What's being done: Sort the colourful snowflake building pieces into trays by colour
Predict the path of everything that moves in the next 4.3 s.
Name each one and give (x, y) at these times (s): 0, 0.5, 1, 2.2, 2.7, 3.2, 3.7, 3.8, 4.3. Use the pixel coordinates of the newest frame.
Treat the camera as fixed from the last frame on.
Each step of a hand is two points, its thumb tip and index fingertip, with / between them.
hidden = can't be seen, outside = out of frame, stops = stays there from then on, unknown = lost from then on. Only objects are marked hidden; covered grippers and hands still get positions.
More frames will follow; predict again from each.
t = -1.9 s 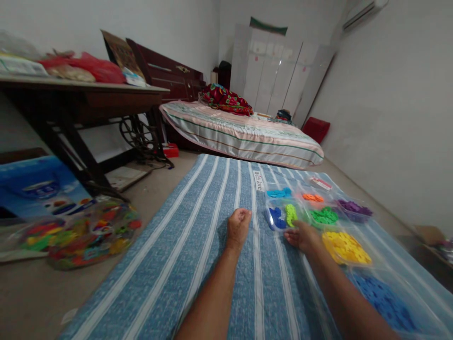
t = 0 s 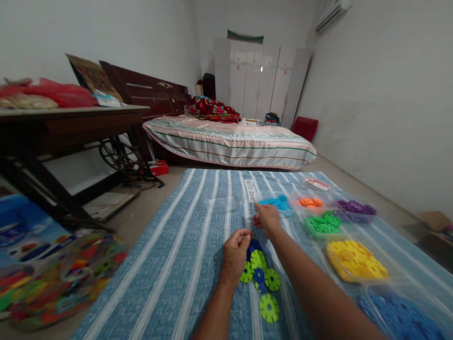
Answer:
clear plastic tray: (275, 204) (274, 205) (264, 214) (266, 202) (270, 200) stops
clear plastic tray: (323, 225) (323, 225) (323, 225) (323, 225) (323, 222) (322, 218) (277, 223) (270, 219) (270, 211)
light blue snowflake pieces: (276, 203) (273, 204) (266, 213) (253, 267) (253, 267) (253, 267) (253, 267) (253, 267) hidden
green snowflake pieces: (323, 224) (323, 224) (323, 224) (323, 224) (322, 221) (320, 216) (273, 233) (262, 248) (257, 279)
left hand: (252, 236)/(252, 235) (250, 234)/(251, 234) (228, 225)/(240, 226) (240, 224)/(246, 228) (246, 226)/(248, 229) (246, 227)/(247, 230) (240, 225)/(248, 230) (237, 225)/(247, 230) (233, 225)/(246, 231)
right hand: (253, 202)/(254, 210) (281, 208)/(277, 217) (271, 219)/(269, 223) (270, 202)/(267, 210) (336, 214)/(341, 216) (346, 211)/(346, 218) (301, 208)/(298, 210) (294, 210)/(288, 209) (292, 209)/(279, 198)

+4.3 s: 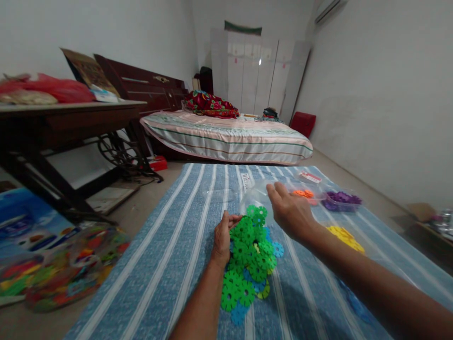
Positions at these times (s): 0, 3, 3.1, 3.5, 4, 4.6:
clear plastic tray: (260, 199) (307, 214) stops
clear plastic tray: (303, 195) (303, 180) (302, 176) (275, 187) (246, 205) (302, 176)
orange snowflake pieces: (302, 194) (303, 181) (302, 178) (277, 190) (245, 258) (245, 258)
left hand: (228, 212)/(240, 218) (243, 217)/(243, 218) (243, 218)/(243, 218) (236, 212)/(242, 218) (220, 210)/(239, 215) (235, 210)/(240, 216)
right hand: (279, 197)/(269, 187) (314, 167)/(317, 170) (316, 161)/(317, 165) (290, 162)/(286, 163) (260, 197)/(260, 202) (317, 162)/(314, 161)

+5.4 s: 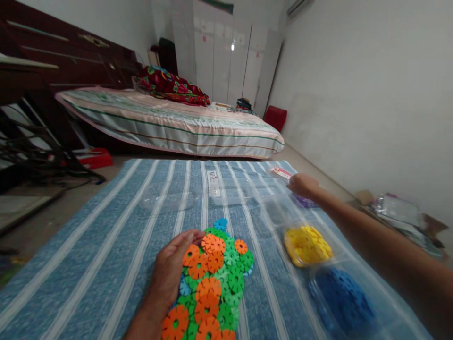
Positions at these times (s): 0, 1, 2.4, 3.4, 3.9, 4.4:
clear plastic tray: (308, 246) hidden (286, 229) (310, 278) stops
clear plastic tray: (343, 298) (343, 298) (343, 298) (350, 310) (244, 244) (220, 214)
yellow snowflake pieces: (308, 246) hidden outside stops
blue snowflake pieces: (342, 299) (342, 299) (342, 299) (345, 311) (243, 242) (216, 277)
left hand: (196, 233)/(198, 234) (193, 240)/(198, 239) (197, 245)/(201, 239) (198, 244)/(200, 239) (190, 244)/(199, 239) (181, 240)/(196, 236)

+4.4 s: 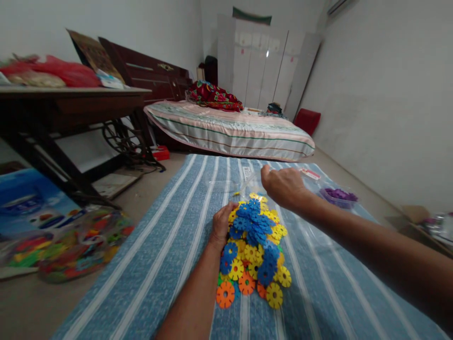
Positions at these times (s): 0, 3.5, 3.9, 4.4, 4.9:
clear plastic tray: (259, 188) hidden hidden (356, 257) (356, 257)
clear plastic tray: (340, 197) (258, 192) (274, 177) (346, 191) hidden
purple building pieces: (340, 195) (251, 221) (260, 230) stops
right hand: (272, 179)/(267, 173) (277, 198)/(274, 183) (295, 184)/(297, 169) (354, 197)/(354, 194) unknown

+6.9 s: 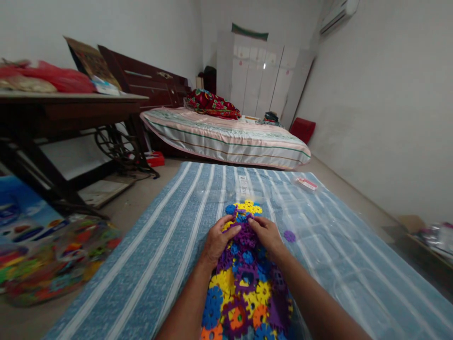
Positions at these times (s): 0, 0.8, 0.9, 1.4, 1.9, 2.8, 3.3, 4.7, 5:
pile of multicoloured building pieces: (244, 276) (243, 269) (242, 274) (248, 279) (248, 285) (251, 285) (252, 284) (258, 283) (258, 281)
left hand: (239, 226)/(235, 217) (231, 220)/(228, 216) (232, 220)/(229, 215) (241, 225)/(237, 220) (251, 230)/(246, 223) (256, 245)/(252, 228) outside/(222, 294) (236, 222)/(227, 221) (244, 228)/(228, 225)
right hand: (248, 219)/(245, 222) (236, 219)/(237, 225) (238, 222)/(233, 225) (291, 259)/(291, 257) (265, 240)/(264, 247) (264, 207)/(260, 213) (257, 216)/(257, 222) (314, 281)/(307, 282) (314, 317)/(308, 330)

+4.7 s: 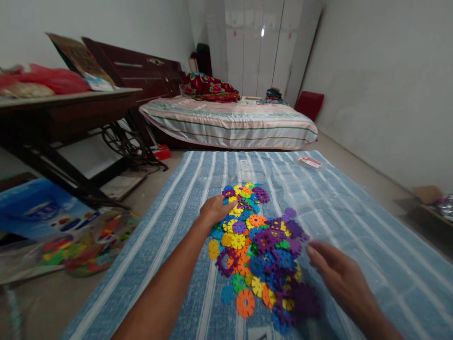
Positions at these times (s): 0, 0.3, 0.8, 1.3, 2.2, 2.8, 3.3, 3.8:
pile of multicoloured building pieces: (258, 253) (258, 252) (250, 257) (243, 261) (246, 234) (239, 237) (247, 238) (242, 238)
left hand: (235, 203)/(228, 203) (243, 208)/(229, 207) (259, 220)/(250, 221) (253, 231)/(251, 216) (231, 278)/(233, 244) (256, 269)/(267, 248) (230, 237)/(233, 230) (229, 190)/(223, 198)
right hand: (304, 249)/(301, 250) (306, 277)/(302, 288) (267, 230)/(263, 240) (247, 204)/(245, 206) (236, 227)/(237, 220) (244, 195)/(252, 194) (234, 208)/(233, 206) (238, 186)/(246, 190)

